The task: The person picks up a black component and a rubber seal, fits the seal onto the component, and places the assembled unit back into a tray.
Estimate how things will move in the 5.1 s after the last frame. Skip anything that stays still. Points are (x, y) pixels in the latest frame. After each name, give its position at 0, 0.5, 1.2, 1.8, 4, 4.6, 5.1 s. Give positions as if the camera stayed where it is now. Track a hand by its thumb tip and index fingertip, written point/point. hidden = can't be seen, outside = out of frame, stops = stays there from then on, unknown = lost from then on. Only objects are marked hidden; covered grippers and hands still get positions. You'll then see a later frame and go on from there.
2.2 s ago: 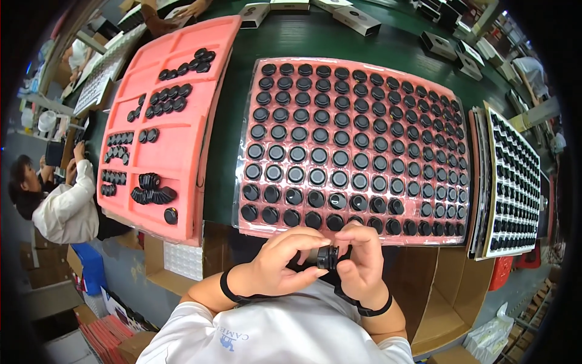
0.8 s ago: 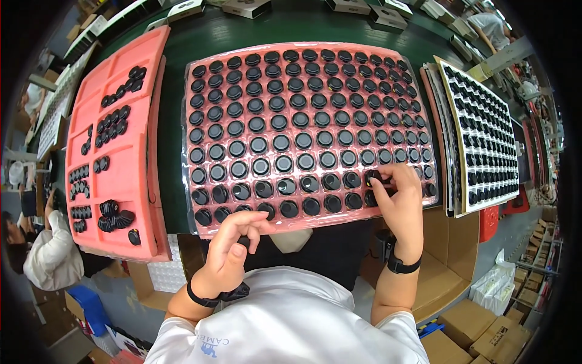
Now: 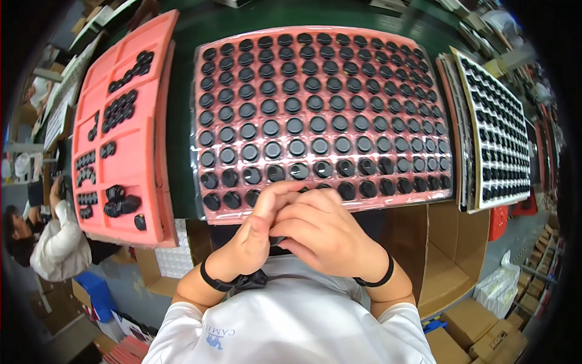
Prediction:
black round component: (403, 164) (403, 164) (354, 213) (289, 217) (287, 229) (392, 165) (402, 165)
black oval rubber seal: hidden (366, 190) (358, 212) (324, 212) (293, 227) (393, 164) (402, 163)
left hand: (259, 220)/(300, 181) (260, 221)/(302, 194) (302, 241)/(304, 203) (281, 228)/(293, 202) (273, 211)/(294, 195) (270, 204)/(301, 192) (265, 201)/(300, 189)
right hand: (290, 244)/(280, 234) (368, 201)/(368, 184) (360, 219)/(366, 196) (335, 211)/(315, 203) (298, 238)/(291, 218) (397, 175)/(403, 163) (407, 168)/(414, 157)

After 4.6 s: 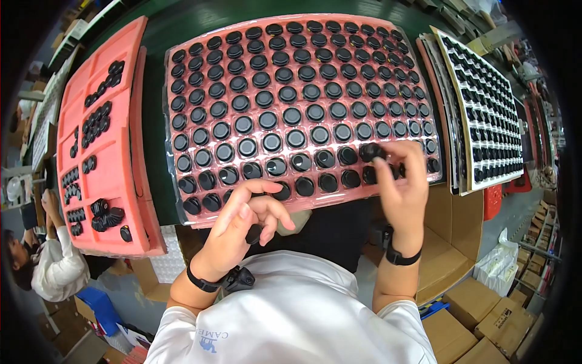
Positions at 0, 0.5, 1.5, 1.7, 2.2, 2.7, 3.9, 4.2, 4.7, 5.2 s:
black round component: (375, 152) (386, 151) stops
black round component: (404, 149) (404, 149) (404, 149) (404, 149) (404, 149) (406, 147) (289, 224) (292, 228) (290, 232) (287, 233)
black oval rubber seal: (254, 234) (256, 231) hidden hidden (284, 220) (268, 217) (260, 224) (263, 227) (262, 231) (257, 231)
black oval rubber seal: hidden hidden (290, 216) (295, 217) (406, 148) (408, 146) (299, 224) (301, 226) (299, 228) (297, 232)
left hand: (244, 204)/(279, 188) (239, 202)/(278, 184) (284, 230)/(291, 198) (294, 227)/(301, 200) (286, 225)/(294, 210) (276, 222)/(281, 212) (293, 241)/(282, 208) (297, 247)/(286, 212) (295, 252)/(284, 216) (291, 254)/(280, 217)
right hand: (381, 161)/(386, 149) (392, 154)/(398, 142) (296, 232)/(296, 211) (307, 221)/(308, 205) (411, 151)/(416, 140) (409, 154)/(415, 141) (310, 228)/(304, 197) (312, 218)/(300, 200) (307, 230)/(296, 207) (302, 246)/(297, 207)

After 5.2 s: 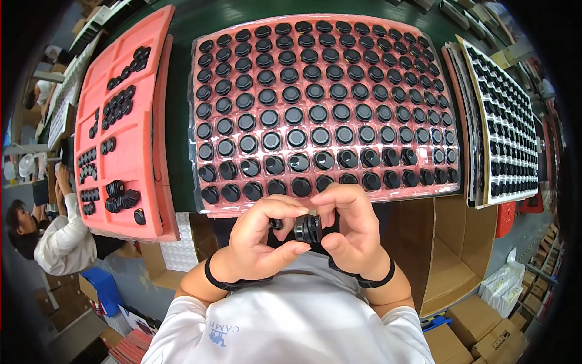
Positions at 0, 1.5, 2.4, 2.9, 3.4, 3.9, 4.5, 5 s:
black round component: (306, 228) (426, 156) stops
black round component: (439, 156) (439, 156) (440, 154) (332, 224) (297, 220) (306, 217) (308, 223) (303, 226)
black oval rubber seal: (276, 224) (310, 217) (326, 224) (336, 228) (344, 205) (317, 216) (318, 220) (327, 223)
left hand: (307, 250)/(301, 212) (314, 227)/(316, 174) (297, 228)/(303, 202) (307, 232)/(315, 206) (292, 239)/(305, 205) (307, 234)/(302, 198) (310, 242)/(304, 206) (307, 245)/(305, 208)
right hand: (320, 242)/(318, 203) (340, 215)/(341, 199) (443, 154)/(447, 147) (341, 228)/(343, 212) (357, 204)/(336, 190) (328, 225)/(323, 200) (322, 219)/(321, 194) (318, 232)/(318, 200)

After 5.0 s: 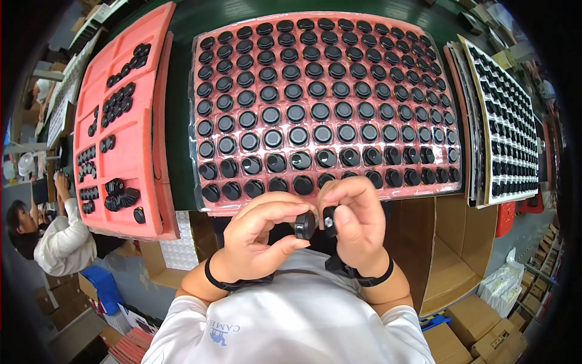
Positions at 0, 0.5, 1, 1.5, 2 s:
black round component: (305, 225) (304, 239) (302, 249) (344, 203) (446, 156)
black oval rubber seal: (329, 222) (319, 239) (322, 252) (340, 203) (444, 154)
left hand: (308, 244)/(307, 206) (309, 262)/(304, 218) (308, 275)/(310, 226) (308, 248)/(305, 193) (279, 224)/(280, 191)
right hand: (320, 232)/(320, 199) (318, 259)/(325, 216) (307, 277)/(322, 229) (348, 217)/(355, 194) (448, 163)/(453, 154)

